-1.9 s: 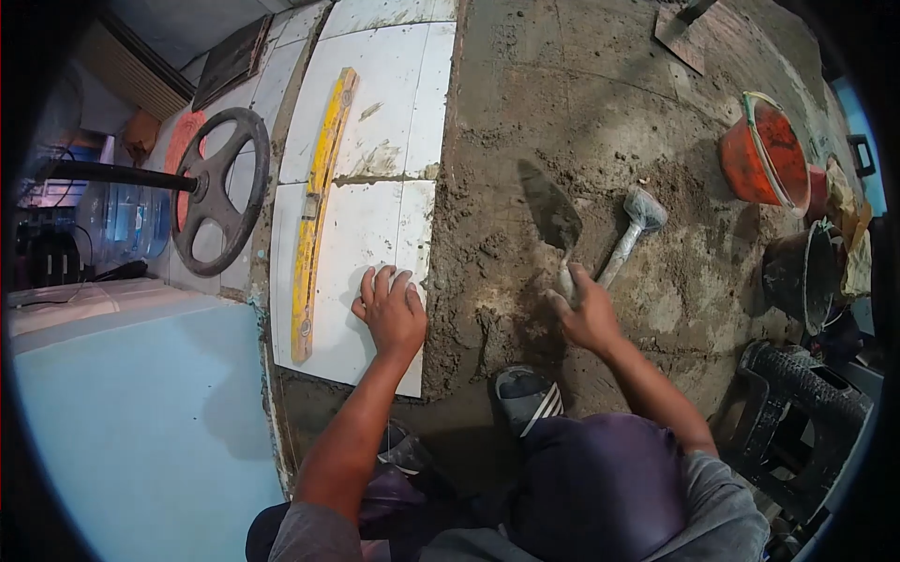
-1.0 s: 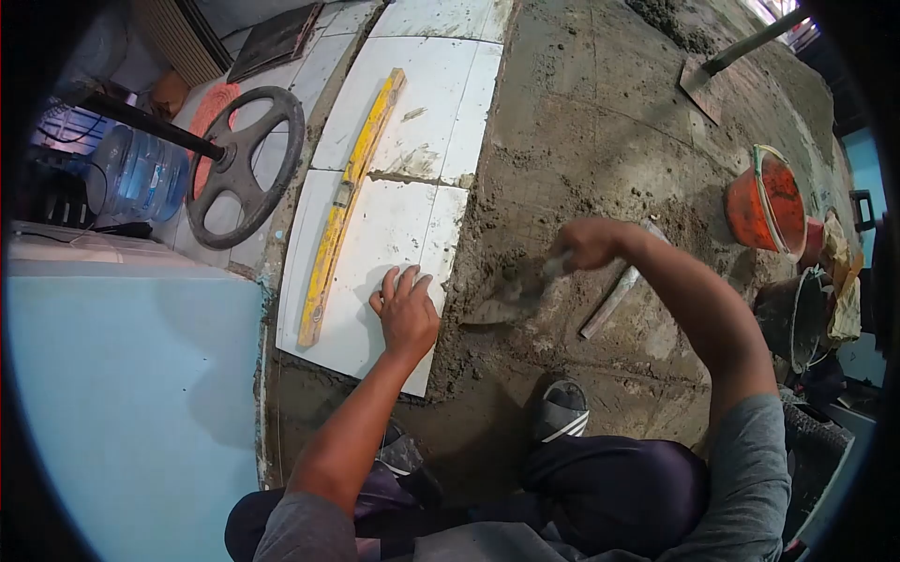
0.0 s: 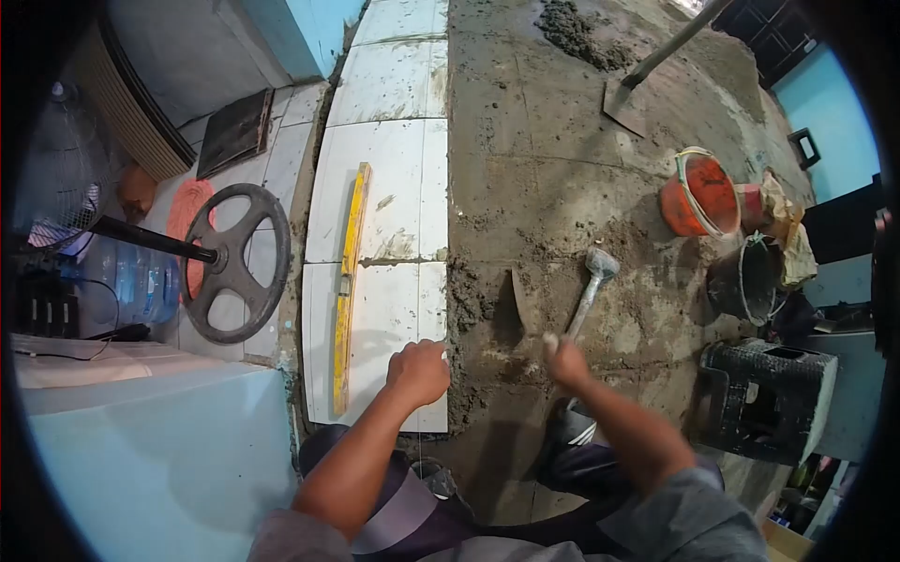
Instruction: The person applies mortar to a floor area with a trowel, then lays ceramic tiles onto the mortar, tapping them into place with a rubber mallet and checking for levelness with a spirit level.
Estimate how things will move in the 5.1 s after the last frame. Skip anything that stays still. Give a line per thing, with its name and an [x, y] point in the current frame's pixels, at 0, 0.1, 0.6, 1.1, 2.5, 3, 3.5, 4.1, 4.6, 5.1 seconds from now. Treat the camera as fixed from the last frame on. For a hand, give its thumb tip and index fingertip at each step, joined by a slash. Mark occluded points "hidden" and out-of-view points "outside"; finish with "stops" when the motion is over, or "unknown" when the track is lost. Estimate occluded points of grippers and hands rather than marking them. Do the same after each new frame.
pointed steel trowel: [523, 316] [504, 340] [451, 325] [450, 315] [453, 298] [452, 312] [466, 296] [472, 316] [466, 317] [450, 339]
left hand: [440, 368]/[438, 356] [443, 371]/[437, 356] [419, 352]/[398, 326] [414, 352]/[399, 326] [415, 344]/[404, 322] [417, 345]/[406, 324] [306, 281]/[304, 277] [309, 302]/[310, 305] [310, 300]/[309, 303] [326, 241]/[294, 225]
right hand: [546, 340]/[557, 343] [519, 361]/[526, 368] [467, 339]/[468, 350] [465, 331]/[463, 348] [468, 319]/[470, 326] [474, 331]/[477, 338] [479, 319]/[484, 320] [485, 340]/[482, 348] [477, 339]/[477, 351] [475, 357]/[476, 363]

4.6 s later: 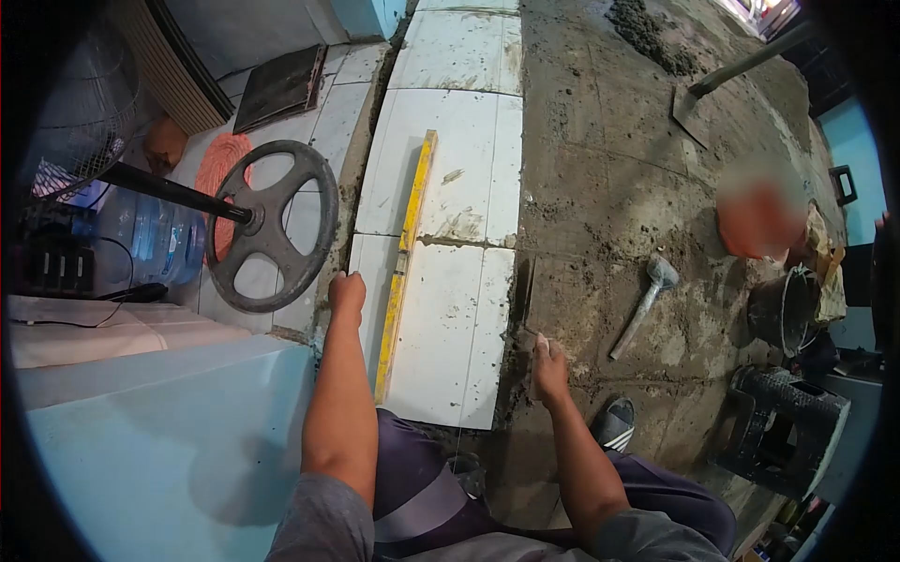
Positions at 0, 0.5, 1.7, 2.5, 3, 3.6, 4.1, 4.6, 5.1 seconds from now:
pointed steel trowel: [529, 312] [515, 334] [513, 326] [540, 379] [535, 375] [512, 405] [496, 357] [528, 320] [529, 336]
left hand: [356, 274]/[353, 278] [405, 214]/[365, 190] outside outside outside unknown
right hand: [539, 337]/[534, 348] [540, 357]/[537, 363] [527, 338]/[524, 348] [551, 396]/[542, 402] [543, 397]/[536, 402] [527, 428]/[528, 426] [514, 379]/[508, 383] [546, 336]/[539, 345] [544, 344]/[535, 364]

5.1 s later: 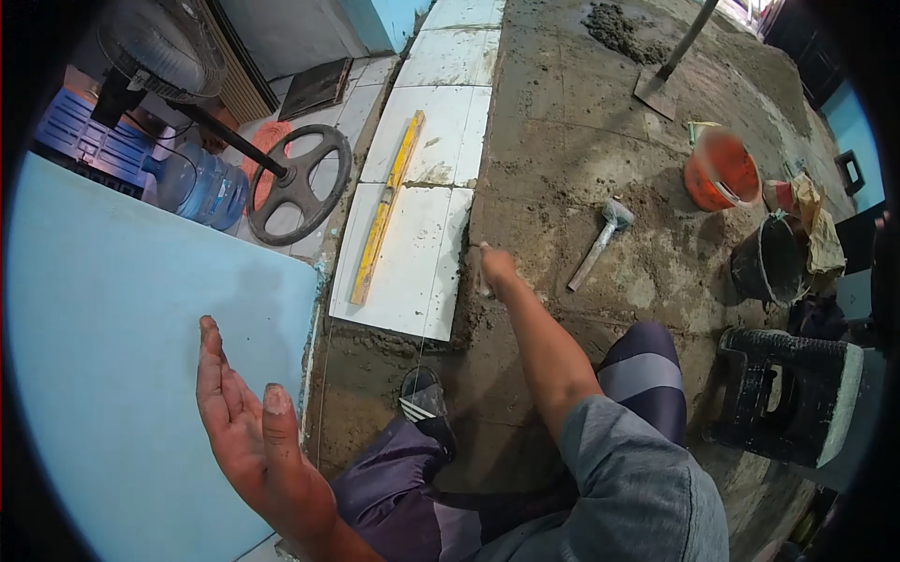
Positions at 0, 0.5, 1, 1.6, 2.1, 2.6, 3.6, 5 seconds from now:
pointed steel trowel: [471, 236] [475, 240] [471, 274] [451, 333] [457, 334] [512, 322] [509, 292] [517, 312]
left hand: [266, 390]/[207, 333] [268, 388]/[211, 330] [278, 385]/[211, 330] [249, 358]/[199, 305] [245, 356]/[202, 301] [253, 342]/[204, 292] [245, 379]/[193, 319] [416, 341]/[405, 321]
right hand: [482, 242]/[480, 266] [488, 250]/[488, 264] [481, 289]/[484, 301] [465, 359]/[473, 362] [468, 354]/[469, 363] [511, 344]/[510, 353] [513, 304]/[519, 310] [564, 320]/[563, 303]

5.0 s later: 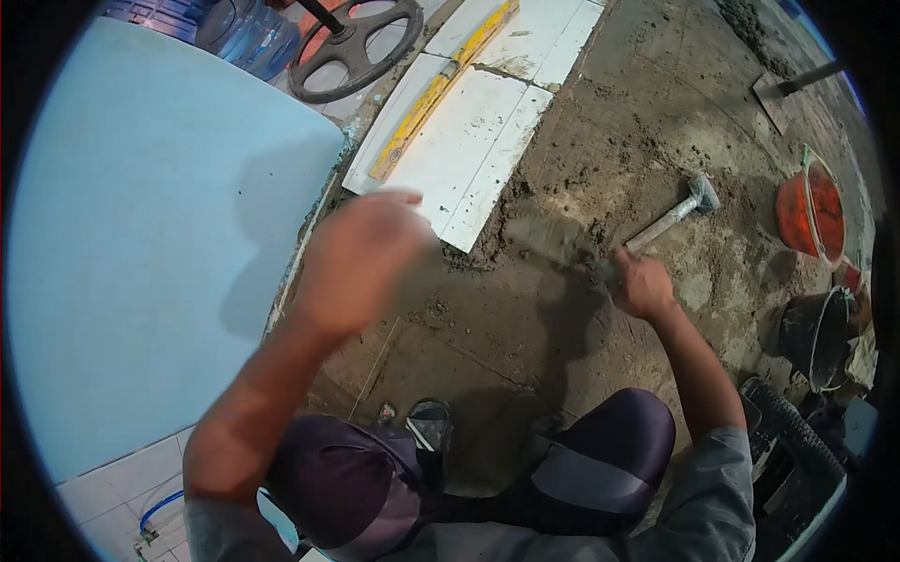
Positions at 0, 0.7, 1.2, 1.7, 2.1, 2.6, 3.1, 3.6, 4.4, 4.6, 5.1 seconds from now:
pointed steel trowel: [562, 249] [575, 217] [491, 317] [486, 310] [476, 316] [477, 316] [466, 309] [460, 290] [467, 279] [467, 274] [516, 299]
left hand: [418, 230]/[414, 200] [456, 243]/[457, 243] [446, 235]/[452, 231] [419, 229]/[426, 233] [427, 220]/[438, 228] [425, 218]/[428, 220] [428, 219]/[435, 216] [426, 217]/[432, 214] [425, 221]/[428, 219] [425, 223]/[428, 222] [425, 223]/[432, 226]
right hand: [614, 282]/[619, 261] [589, 270]/[602, 257] [485, 342]/[489, 341] [479, 340]/[486, 335] [470, 346]/[469, 347] [471, 346]/[470, 347] [463, 333]/[455, 339] [462, 312]/[454, 319] [473, 299]/[469, 302] [471, 294]/[466, 299] [537, 354]/[543, 332]

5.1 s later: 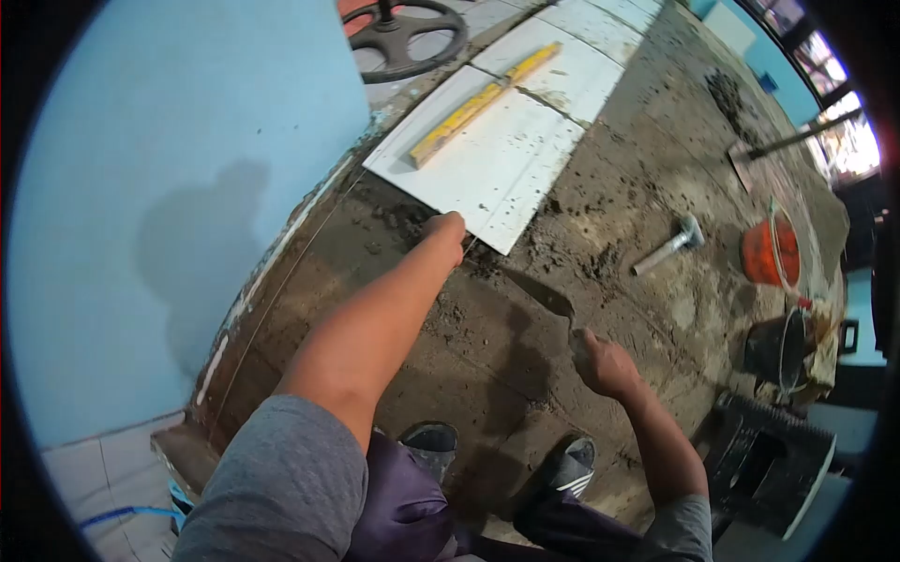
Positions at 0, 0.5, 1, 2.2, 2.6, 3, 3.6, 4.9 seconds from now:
pointed steel trowel: [554, 303] [524, 283] [527, 267] [531, 270] [575, 309] [559, 268] [563, 318] [589, 297]
left hand: [455, 222]/[458, 227] [464, 217]/[455, 224] [459, 220]/[457, 224] [460, 222]/[459, 224] [461, 219]/[461, 222] [459, 221]/[460, 223] [458, 220]/[453, 223] [461, 228]/[458, 204]
right hand: [577, 357]/[578, 338] [562, 324]/[558, 305] [548, 297]/[553, 285] [558, 313]/[558, 293] [588, 345]/[588, 340] [577, 286]/[570, 290] [589, 331]/[581, 337] [600, 322]/[607, 331]

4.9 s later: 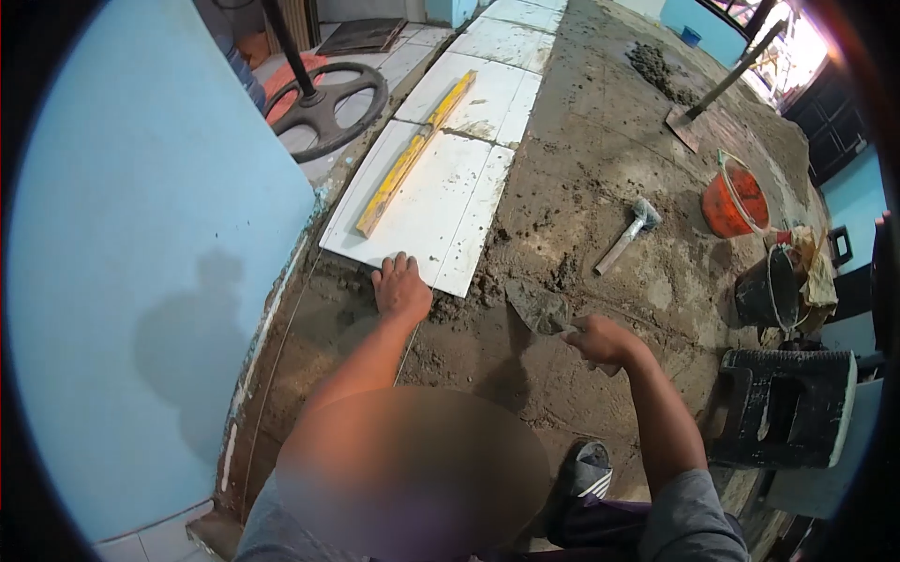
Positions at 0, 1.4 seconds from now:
pointed steel trowel: [548, 315] [601, 248]
left hand: [415, 282]/[409, 260] [459, 227]/[490, 171]
right hand: [565, 335]/[577, 341] [586, 286]/[590, 283]

